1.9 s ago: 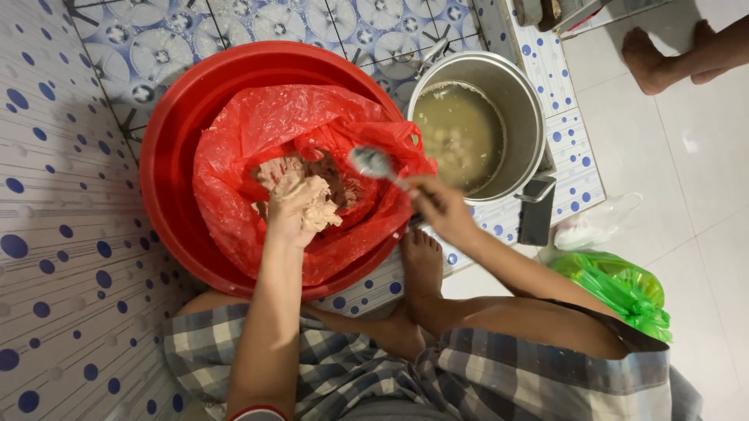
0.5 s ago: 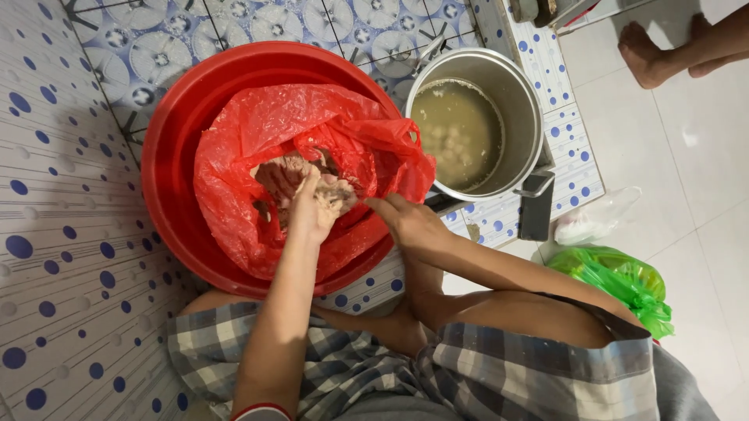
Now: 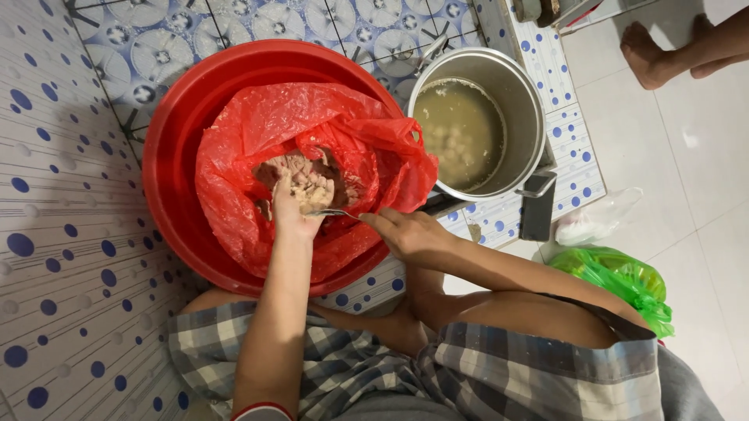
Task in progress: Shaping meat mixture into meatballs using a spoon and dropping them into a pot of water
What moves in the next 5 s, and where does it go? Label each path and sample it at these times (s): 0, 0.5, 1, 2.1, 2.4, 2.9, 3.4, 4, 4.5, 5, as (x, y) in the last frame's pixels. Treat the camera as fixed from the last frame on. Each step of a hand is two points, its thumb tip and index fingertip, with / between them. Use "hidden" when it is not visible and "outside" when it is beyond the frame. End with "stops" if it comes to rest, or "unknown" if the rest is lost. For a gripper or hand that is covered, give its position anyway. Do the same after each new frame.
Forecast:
metal spoon: (339, 213) (355, 206) (383, 186) (388, 189) stops
lump of meat paste: (310, 191) (334, 192) (274, 184) (324, 193) (320, 193) (322, 190) (324, 193) (319, 196) stops
left hand: (276, 164)/(295, 180) (302, 174)/(320, 183) (266, 158)/(267, 160) (352, 194)/(342, 184) (357, 194)/(335, 194) (353, 191)/(344, 175) (352, 187)/(343, 184) (348, 194)/(336, 189) (355, 189)/(346, 183) (350, 193)/(341, 197)
right hand: (383, 225)/(365, 213) (395, 220)/(371, 204) (409, 207)/(396, 196) stops

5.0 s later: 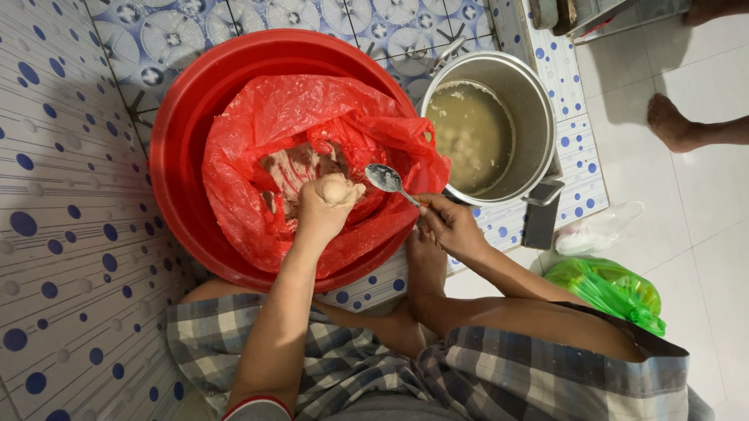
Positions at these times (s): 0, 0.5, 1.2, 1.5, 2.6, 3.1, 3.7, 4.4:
metal spoon: (399, 189) (401, 168) (368, 187) (374, 201) (448, 144) (481, 140) (494, 133) (395, 223)
lump of meat paste: (334, 194) (339, 187) (338, 195) (336, 196) (343, 192) (346, 194) (336, 186) (352, 191)
meatball: (334, 189) (338, 184) (339, 188) (351, 193) (433, 126) (468, 129) hidden hidden
left hand: (362, 190)/(352, 193) (374, 189)/(363, 170) (366, 192)/(355, 204) (353, 194)/(352, 198) (372, 195)/(376, 184) (357, 195)/(356, 188) (347, 184)/(347, 175) (387, 195)/(394, 174)
right hand: (423, 209)/(411, 198) (424, 194)/(413, 181) (403, 207)/(388, 194) (402, 212)/(392, 210) (469, 163)/(463, 156) (494, 159)/(488, 150) (504, 156)/(501, 150) (412, 224)/(406, 226)

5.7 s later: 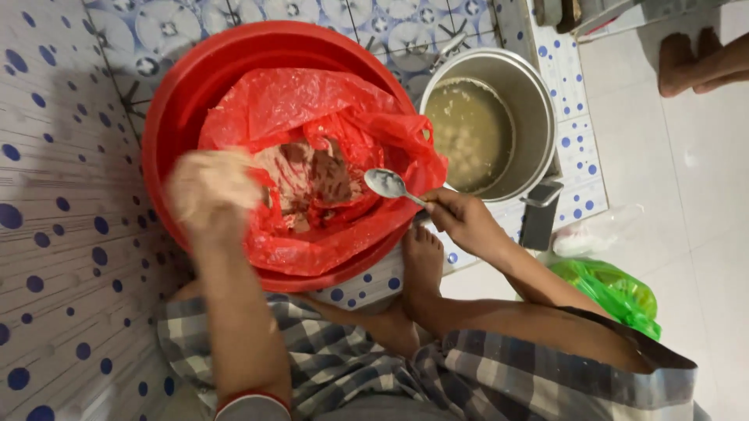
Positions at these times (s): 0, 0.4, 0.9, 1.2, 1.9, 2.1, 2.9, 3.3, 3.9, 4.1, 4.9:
metal spoon: (403, 193) (382, 194) (382, 195) (375, 198) (372, 199) (403, 173) (379, 211) (410, 171) stops
lump of meat paste: (218, 182) (343, 191) (338, 188) (335, 188) (329, 189) (318, 177) (326, 181) (325, 188) (332, 183) (327, 189) (330, 189)
left hand: (227, 193)/(219, 170) (325, 155)/(333, 185) (316, 156)/(326, 183) (311, 152)/(320, 175) (325, 157)/(336, 162) (306, 151)/(318, 155) (351, 177)/(345, 168) (354, 182)/(344, 189) (364, 188)/(352, 175) (355, 185)/(345, 191) (362, 188)/(350, 184)
right hand: (431, 210)/(419, 204) (408, 212)/(396, 208) (405, 217)/(393, 205) (399, 219)/(385, 205) (413, 215)/(395, 193) (438, 195)/(419, 177) (426, 227)/(406, 218) (442, 199)/(427, 182) stops

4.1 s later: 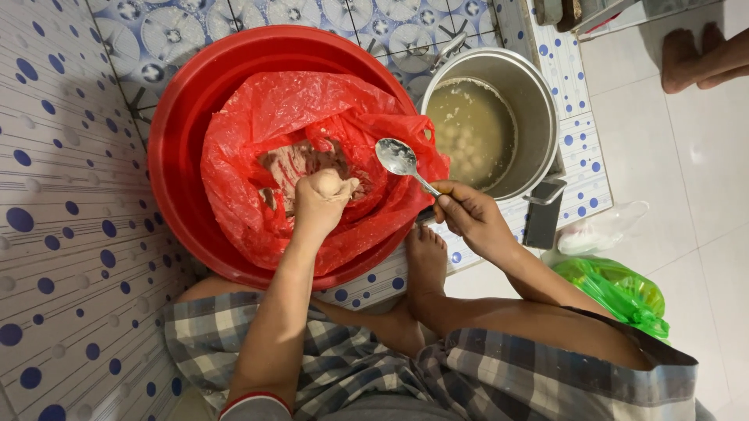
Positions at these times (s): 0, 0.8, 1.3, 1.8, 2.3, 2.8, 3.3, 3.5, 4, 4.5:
metal spoon: (413, 173) (411, 173) (409, 173) (380, 174) (375, 190) (428, 155) (466, 152) (467, 151) (450, 124) (358, 195)
meatball: (328, 182) (333, 184) (335, 183) (342, 187) (341, 186) (409, 137) (451, 148) hidden hidden hidden
left hand: (357, 186)/(347, 192) (364, 189)/(352, 185) (361, 176)/(359, 188) (370, 196)/(364, 191) (354, 189)/(351, 192) (345, 185)/(338, 191) (341, 181)/(333, 189) (340, 182)/(332, 189) (341, 164)/(320, 180) (290, 144)/(307, 164)
right hand: (446, 200)/(430, 187) (444, 199)/(429, 187) (442, 199)/(425, 186) (413, 198)/(402, 185) (403, 209)/(389, 200) (451, 174)/(447, 183) (478, 166)/(474, 162) (481, 167)/(475, 161) (468, 153)/(466, 140) (393, 214)/(378, 201)

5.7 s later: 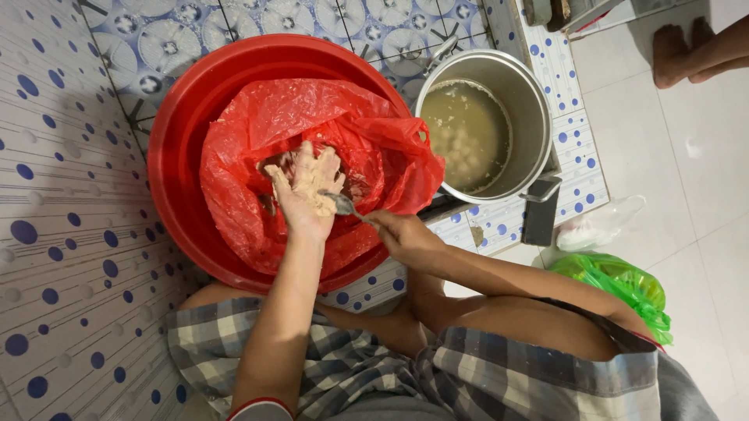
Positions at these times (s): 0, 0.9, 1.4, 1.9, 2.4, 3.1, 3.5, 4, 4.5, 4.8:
metal spoon: (353, 212) (349, 212) (362, 196) (368, 187) (417, 144) (406, 158) (404, 160) stops
lump of meat paste: (315, 181) (324, 200) (336, 190) (323, 189) (318, 180) (331, 189) stops
left hand: (262, 168)/(308, 141) (281, 165)/(333, 149) (311, 151)/(350, 173) (306, 149)/(313, 191) (336, 166)/(328, 156) (338, 168)/(348, 189) (351, 190)/(342, 187) (356, 181)/(344, 169) (356, 187)/(339, 193) (344, 173)/(344, 181)
right hand: (379, 228)/(365, 221) (376, 226)/(361, 221) (398, 205)/(385, 195) (413, 203)/(391, 190) (437, 175)/(429, 160) (431, 185)/(421, 171) stops

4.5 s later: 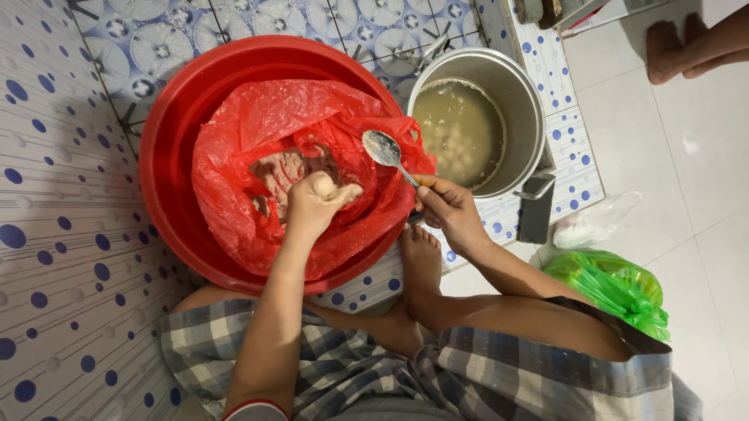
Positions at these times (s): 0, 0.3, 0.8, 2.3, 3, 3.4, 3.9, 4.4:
metal spoon: (397, 165) (396, 166) (395, 166) (363, 196) (474, 149) (471, 150) (474, 147) (480, 146)
lump of meat paste: (322, 189) (324, 190) (325, 192) (329, 197) (306, 202) (300, 202) (304, 175) (299, 176)
meatball: (321, 185) (322, 185) (322, 190) (335, 191) (459, 143) hidden hidden hidden
left hand: (353, 190)/(336, 196) (340, 176)/(340, 184) (348, 191)/(337, 197) (343, 193)/(339, 193) (323, 200)/(308, 197) (313, 200)/(305, 195) (331, 179)/(319, 160) (325, 179)/(316, 157)
right hand: (424, 189)/(413, 175) (423, 190)/(412, 176) (423, 190)/(411, 175) (391, 208)/(380, 205) (484, 167)/(480, 158) (483, 171)/(479, 158) (490, 163)/(484, 158) (495, 164)/(490, 158)

